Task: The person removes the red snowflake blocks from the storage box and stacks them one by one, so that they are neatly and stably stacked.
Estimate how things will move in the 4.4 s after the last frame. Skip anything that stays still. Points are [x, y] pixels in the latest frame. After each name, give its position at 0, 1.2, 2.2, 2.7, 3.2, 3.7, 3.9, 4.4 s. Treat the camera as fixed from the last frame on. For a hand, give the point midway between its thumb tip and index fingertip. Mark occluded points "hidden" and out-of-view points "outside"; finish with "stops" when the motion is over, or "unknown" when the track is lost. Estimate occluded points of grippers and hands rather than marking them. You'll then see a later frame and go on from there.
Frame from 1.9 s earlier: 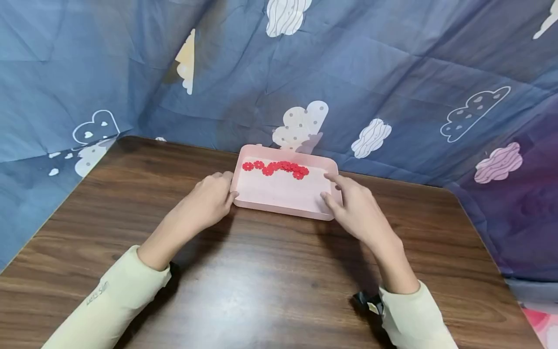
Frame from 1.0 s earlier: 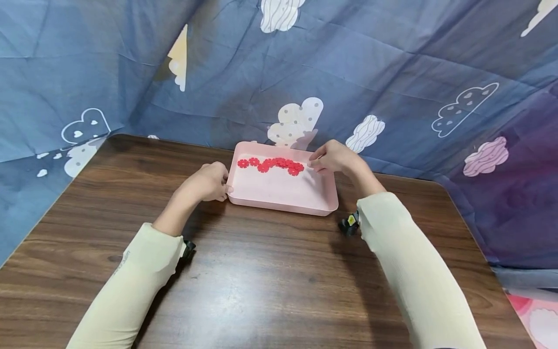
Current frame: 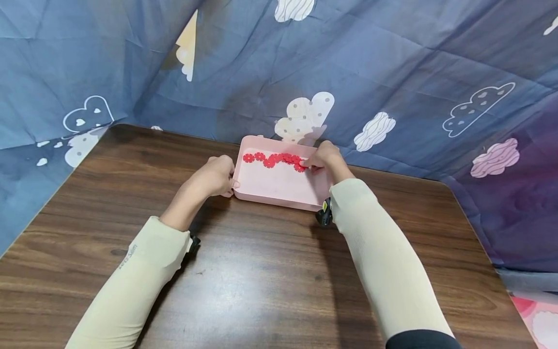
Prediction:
red snowflake block: [303, 164] [311, 165] [357, 169] [364, 184] stops
right hand: [316, 165] [323, 164] [369, 170] [377, 184] [373, 184] [375, 178] [368, 168] [339, 160]

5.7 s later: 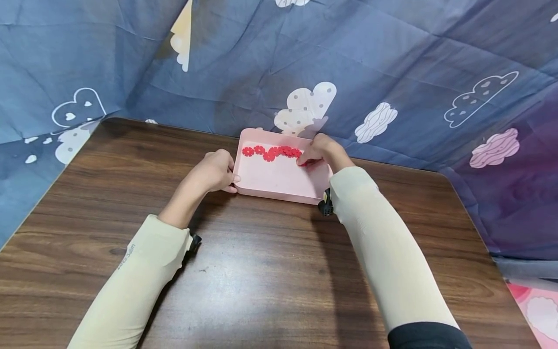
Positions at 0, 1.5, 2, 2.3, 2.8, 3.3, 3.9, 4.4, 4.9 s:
red snowflake block: [301, 161] [331, 156] [360, 162] [367, 172] [366, 177] stops
right hand: [311, 162] [341, 156] [371, 163] [380, 172] [378, 177] [375, 176] [378, 173] [369, 159] [338, 148]

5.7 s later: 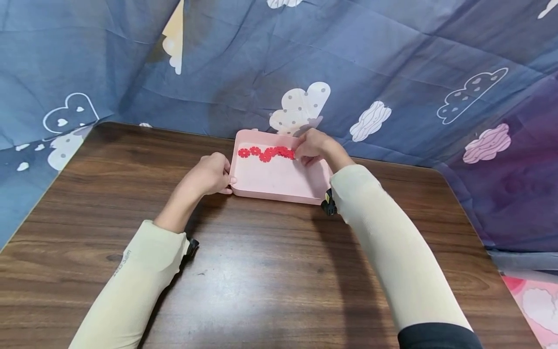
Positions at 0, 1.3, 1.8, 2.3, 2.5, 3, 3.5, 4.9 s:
red snowflake block: [291, 154] [290, 161] [294, 158] [303, 153] [311, 153] [331, 153] [354, 163] [359, 175]
right hand: [304, 156] [302, 163] [303, 157] [315, 152] [322, 152] [341, 152] [365, 161] [371, 174]

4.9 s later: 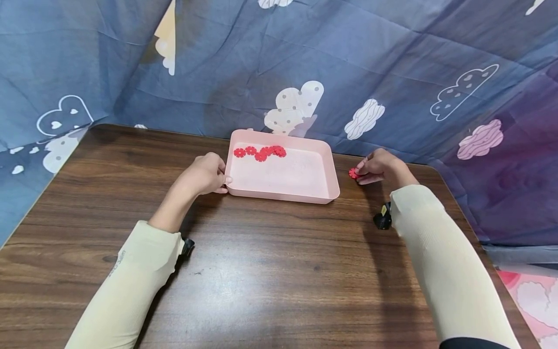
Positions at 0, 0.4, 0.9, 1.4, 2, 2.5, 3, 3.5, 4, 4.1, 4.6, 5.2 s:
right hand: [367, 172] [368, 173] [368, 172] [366, 171] [360, 173] [362, 163] [346, 152] [325, 146] [297, 149] [293, 150] [285, 155] [283, 158]

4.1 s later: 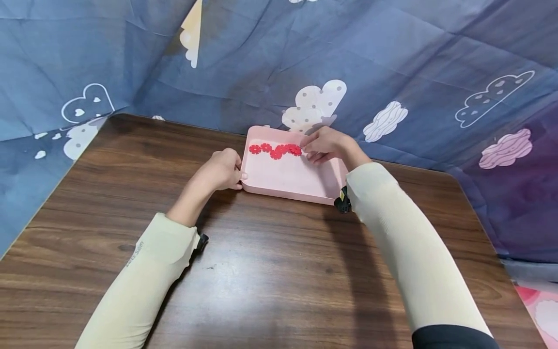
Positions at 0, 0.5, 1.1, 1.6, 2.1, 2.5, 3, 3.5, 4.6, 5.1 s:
red snowflake block: [293, 148] [290, 152] [287, 155] [288, 154] [298, 152] [317, 149] [344, 151] [372, 166] [371, 174] [371, 174]
right hand: [310, 150] [301, 154] [299, 157] [299, 153] [310, 150] [328, 149] [355, 152] [384, 166] [388, 176] [384, 171]

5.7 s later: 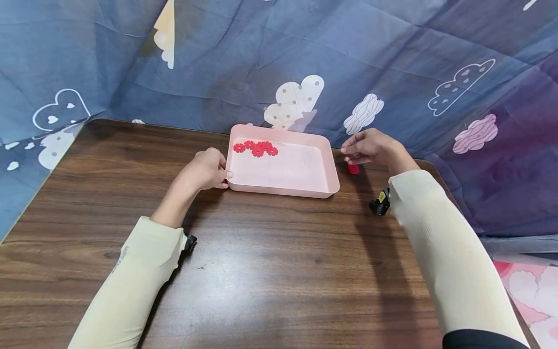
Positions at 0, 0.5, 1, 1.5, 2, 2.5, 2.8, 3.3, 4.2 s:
red snowflake block: [273, 151] [273, 151] [273, 151] [273, 151] [272, 153] [274, 152] [278, 152] [287, 148] [322, 142]
right hand: [350, 150] [325, 145] [301, 150] [286, 152] [284, 154] [287, 154] [290, 152] [299, 147] [334, 142]

